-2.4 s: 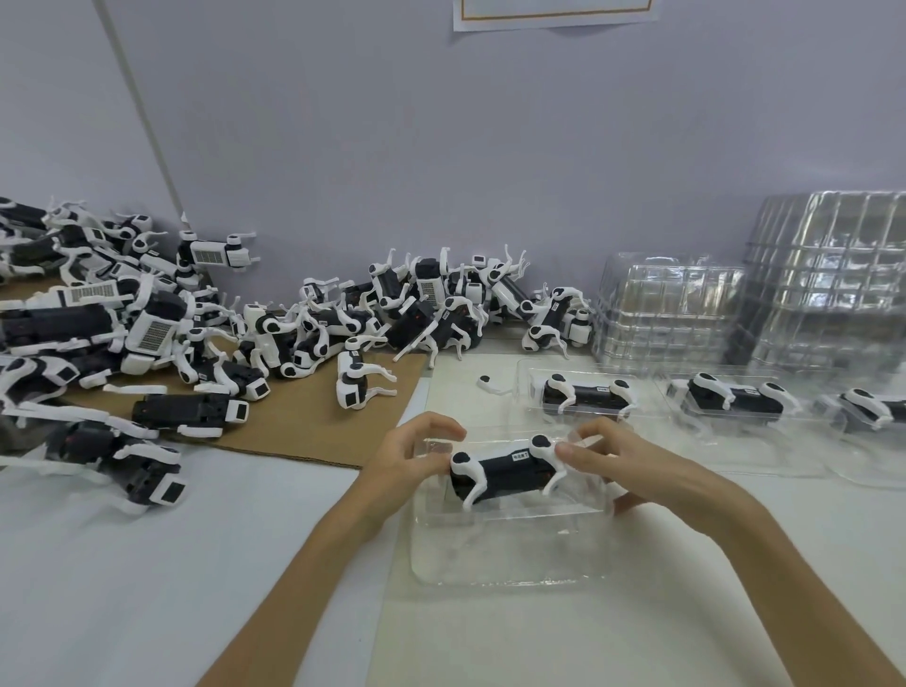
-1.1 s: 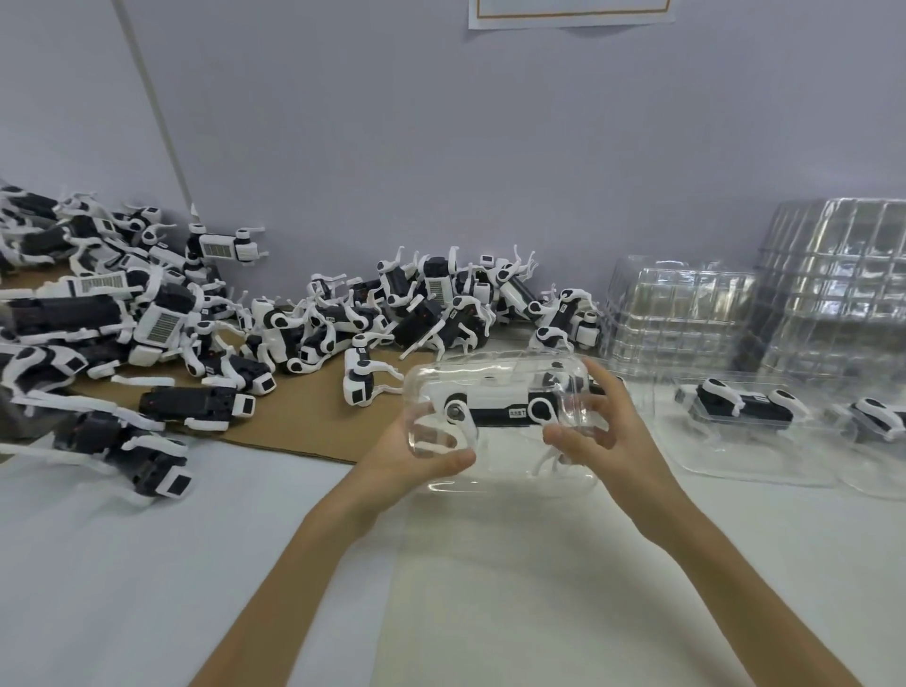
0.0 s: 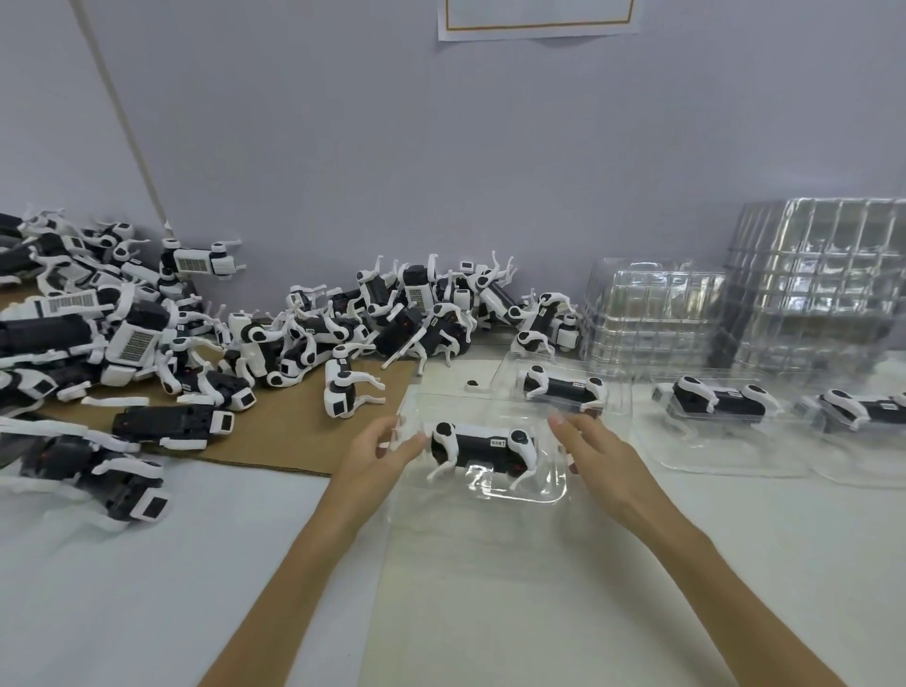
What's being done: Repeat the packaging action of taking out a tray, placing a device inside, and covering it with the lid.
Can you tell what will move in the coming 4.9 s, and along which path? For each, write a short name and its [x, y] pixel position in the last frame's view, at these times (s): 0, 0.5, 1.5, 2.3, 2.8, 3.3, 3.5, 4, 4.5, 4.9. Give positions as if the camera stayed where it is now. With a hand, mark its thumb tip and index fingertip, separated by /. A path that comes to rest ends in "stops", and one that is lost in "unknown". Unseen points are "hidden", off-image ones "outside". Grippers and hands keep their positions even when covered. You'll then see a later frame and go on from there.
black and white robot dog: [483, 450] [552, 468] [598, 463] stops
clear plastic tray: [481, 470] [554, 499] [641, 509] stops
small stack of clear trays: [658, 293] [658, 293] [649, 291] [553, 193] [454, 361] stops
left hand: [423, 430]/[412, 418] [436, 423]/[464, 433] [467, 482]/[472, 490] [460, 460]/[473, 460] [463, 438]/[478, 419] [465, 426]/[467, 429] [464, 431]/[465, 417] [463, 428]/[474, 404] [461, 426]/[479, 404] [460, 415]/[474, 400]
right hand: [552, 415]/[547, 433] [537, 511]/[522, 472] [634, 299]/[635, 262] [564, 229]/[561, 178] [465, 432]/[469, 365] [481, 418]/[490, 372] [484, 414]/[499, 354] [488, 411]/[507, 341] stops

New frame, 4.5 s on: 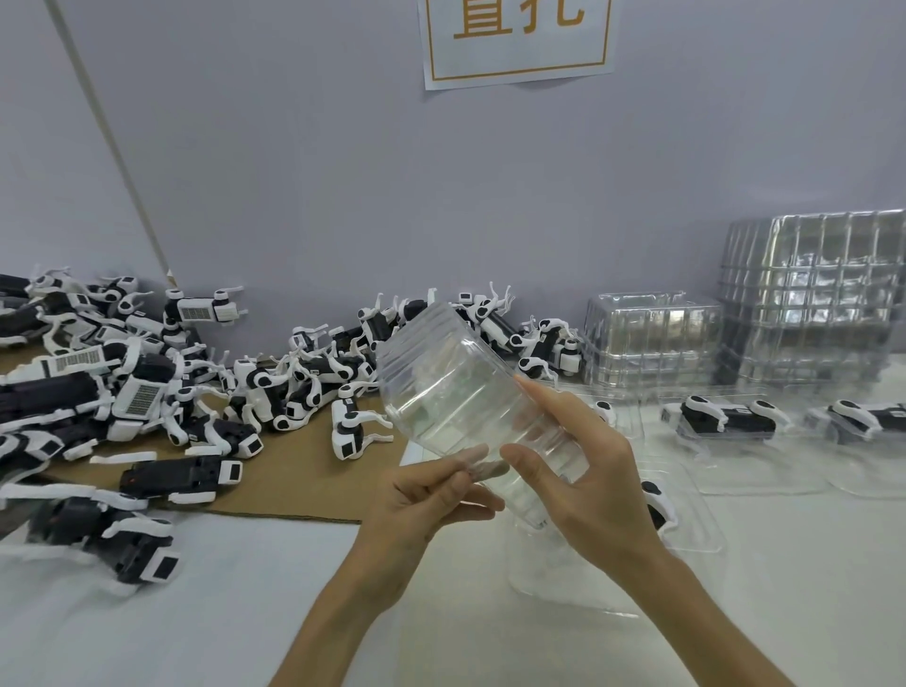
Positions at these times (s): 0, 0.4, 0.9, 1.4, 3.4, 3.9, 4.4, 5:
small stack of clear trays: [471, 408] [473, 407] [466, 402] [397, 374] [382, 401] [352, 397] [319, 392] [392, 365]
clear plastic tray: hidden hidden hidden [698, 284] [522, 338] [517, 464] [512, 598] [509, 618]
left hand: [475, 468]/[490, 442] [473, 457]/[485, 438] [472, 468]/[483, 451] [383, 447]/[392, 438] [383, 429]/[384, 424] unknown
right hand: [504, 448]/[517, 376] [500, 446]/[518, 375] [477, 488]/[509, 380] [640, 369]/[722, 307] [537, 436]/[544, 424] unknown

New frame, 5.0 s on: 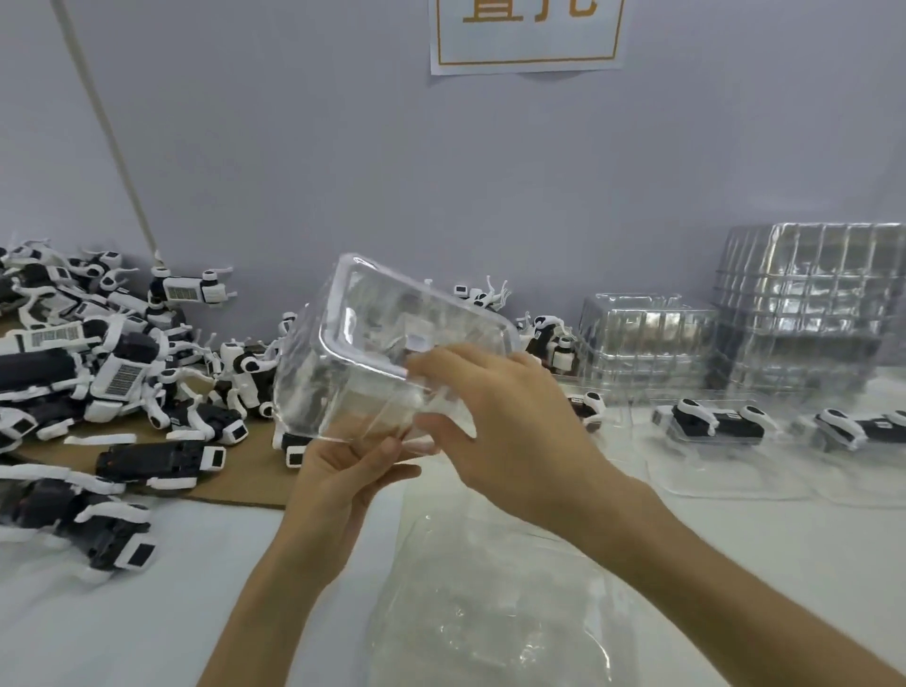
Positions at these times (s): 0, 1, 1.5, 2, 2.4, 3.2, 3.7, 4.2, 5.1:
small stack of clear trays: [389, 354] [639, 324] [651, 319] stops
clear plastic tray: [498, 609] [498, 609] [498, 609] [392, 631] [460, 495] [473, 437] [473, 425] [409, 620] [406, 608]
left hand: [395, 437]/[412, 431] [469, 524]/[476, 488] [319, 456]/[273, 417] [283, 426]/[298, 435] [340, 413]/[400, 472] [403, 459]/[407, 474] [356, 415]/[379, 450] [334, 471]/[324, 440] [282, 441]/[283, 421]
right hand: [412, 413]/[401, 351] [587, 307]/[577, 260] [420, 640]/[424, 619] [495, 543]/[456, 569] [524, 479]/[510, 484] [578, 445]/[551, 408] [571, 457]/[538, 398] [510, 557]/[438, 538] [497, 545]/[438, 526]

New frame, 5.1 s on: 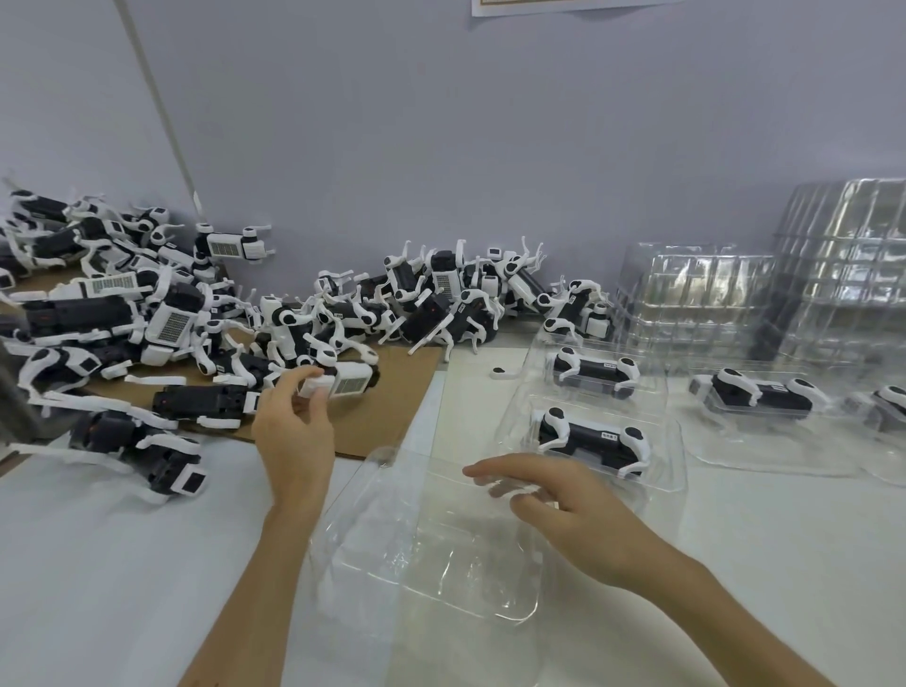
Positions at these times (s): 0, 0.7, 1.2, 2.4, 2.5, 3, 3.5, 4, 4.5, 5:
clear plastic tray: [432, 545] [438, 551] [438, 551] [465, 548] [464, 546] [462, 558] [466, 555] [474, 562] [479, 559] [463, 515]
black and white robot dog: [340, 378] [464, 399] [484, 472] [476, 484] [474, 485] [465, 504] [477, 522] [482, 535] [484, 531] [468, 497]
left hand: [317, 388]/[319, 370] [387, 423]/[397, 393] [414, 428]/[435, 404] [413, 467]/[447, 452] [407, 470]/[447, 452] [439, 468]/[443, 484] [424, 479]/[447, 460] [460, 467]/[467, 457] [451, 501]/[460, 465] [428, 470]/[433, 423]
right hand: [521, 496]/[465, 473] [514, 454]/[533, 387] [536, 433]/[530, 417] [504, 472]/[498, 453] [505, 477]/[496, 456] [492, 503]/[479, 489] [539, 450]/[517, 439] [514, 479]/[496, 466] [509, 513]/[487, 481] [508, 481]/[529, 377]

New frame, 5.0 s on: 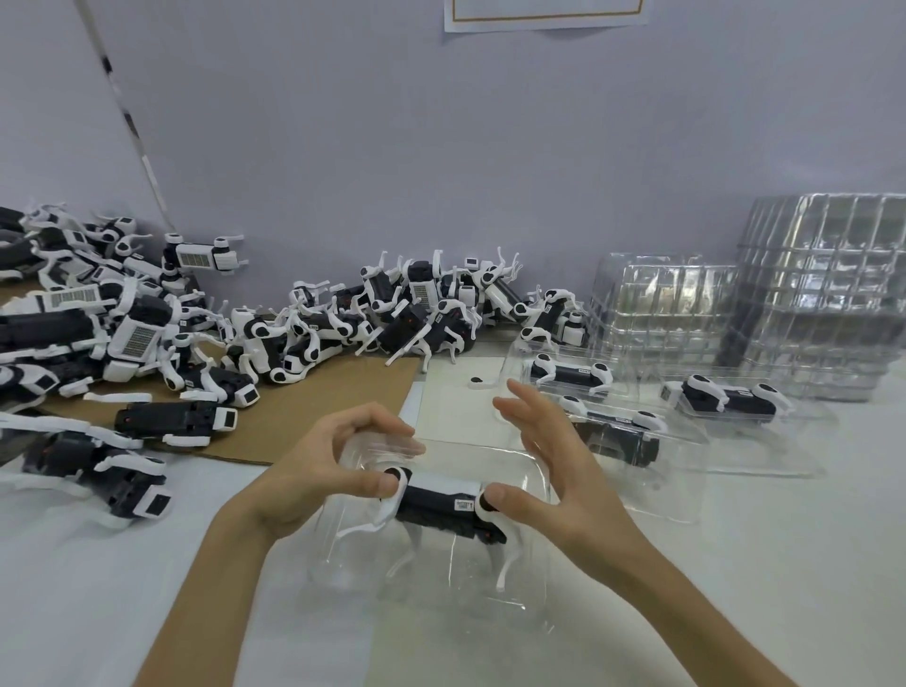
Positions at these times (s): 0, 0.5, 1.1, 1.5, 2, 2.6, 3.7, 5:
black and white robot dog: [614, 435] [614, 435] [614, 435] [614, 435] [639, 471] [793, 485] outside hidden
clear plastic tray: [630, 465] [630, 465] [630, 465] [630, 465] [646, 495] [804, 514] outside hidden
clear plastic tray: [436, 531] [396, 538] [434, 473] [436, 422] [433, 471] [604, 503] [901, 522] outside
black and white robot dog: [443, 511] [410, 513] [435, 462] [442, 413] [436, 456] [599, 473] [895, 487] outside
robot dog in clear tray: [569, 375] [569, 375] [569, 375] [569, 375] [569, 375] [569, 375] [569, 375] [624, 480]
left hand: [402, 485]/[408, 436] [366, 486]/[368, 438] [382, 451]/[375, 401] [388, 435]/[397, 380] [393, 450]/[399, 411] [524, 475]/[508, 432] [432, 451]/[452, 447] [443, 463]/[465, 464]
right hand: [483, 494]/[503, 388] [458, 520]/[470, 420] [483, 489]/[503, 393] [549, 415]/[547, 363] [564, 502]/[534, 469] [711, 517]/[676, 466] [739, 518]/[740, 465] [692, 484]/[664, 444]

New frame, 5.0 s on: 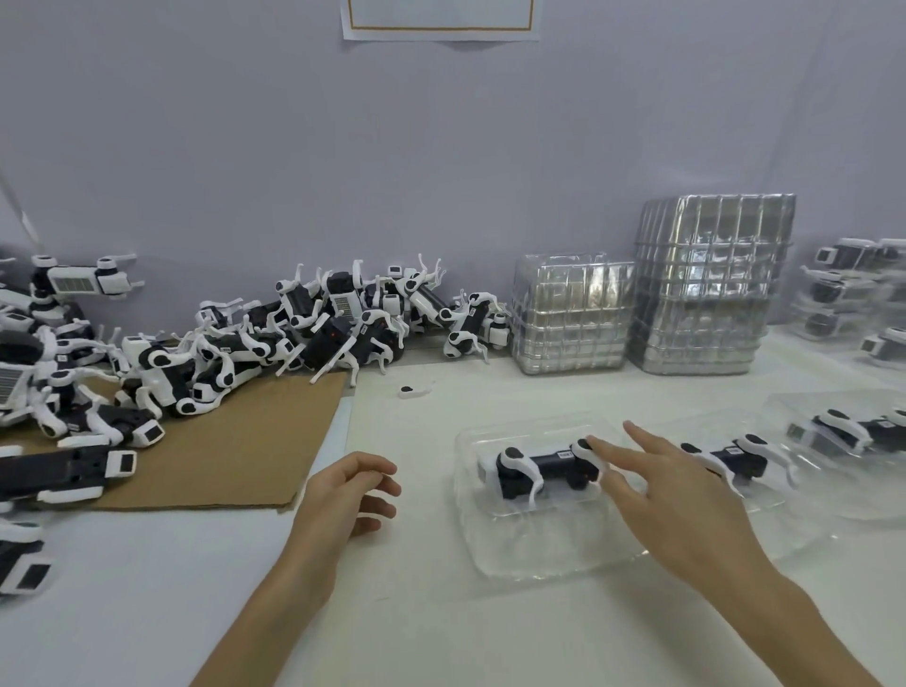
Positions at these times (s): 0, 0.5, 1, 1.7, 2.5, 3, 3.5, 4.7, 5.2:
robot dog in clear tray: [548, 472] [569, 467] [706, 438] [733, 427] stops
clear plastic tray: hidden hidden hidden [563, 276] [568, 279] [610, 174] [459, 427] [432, 434] [423, 435]
left hand: [372, 480]/[395, 478] [363, 472]/[384, 468] [363, 474]/[386, 469] [372, 482]/[395, 479] [383, 484]/[405, 481] [387, 485]/[411, 484] [414, 482]/[418, 476] [427, 461]/[449, 441] [427, 480]/[435, 468]
right hand: [606, 467]/[580, 433] [410, 512]/[448, 435] [612, 473]/[617, 432] [559, 291]/[546, 256] [569, 298]/[569, 262] [570, 203]/[581, 182] [443, 453]/[442, 423] [457, 437]/[443, 439] [445, 457]/[444, 439]

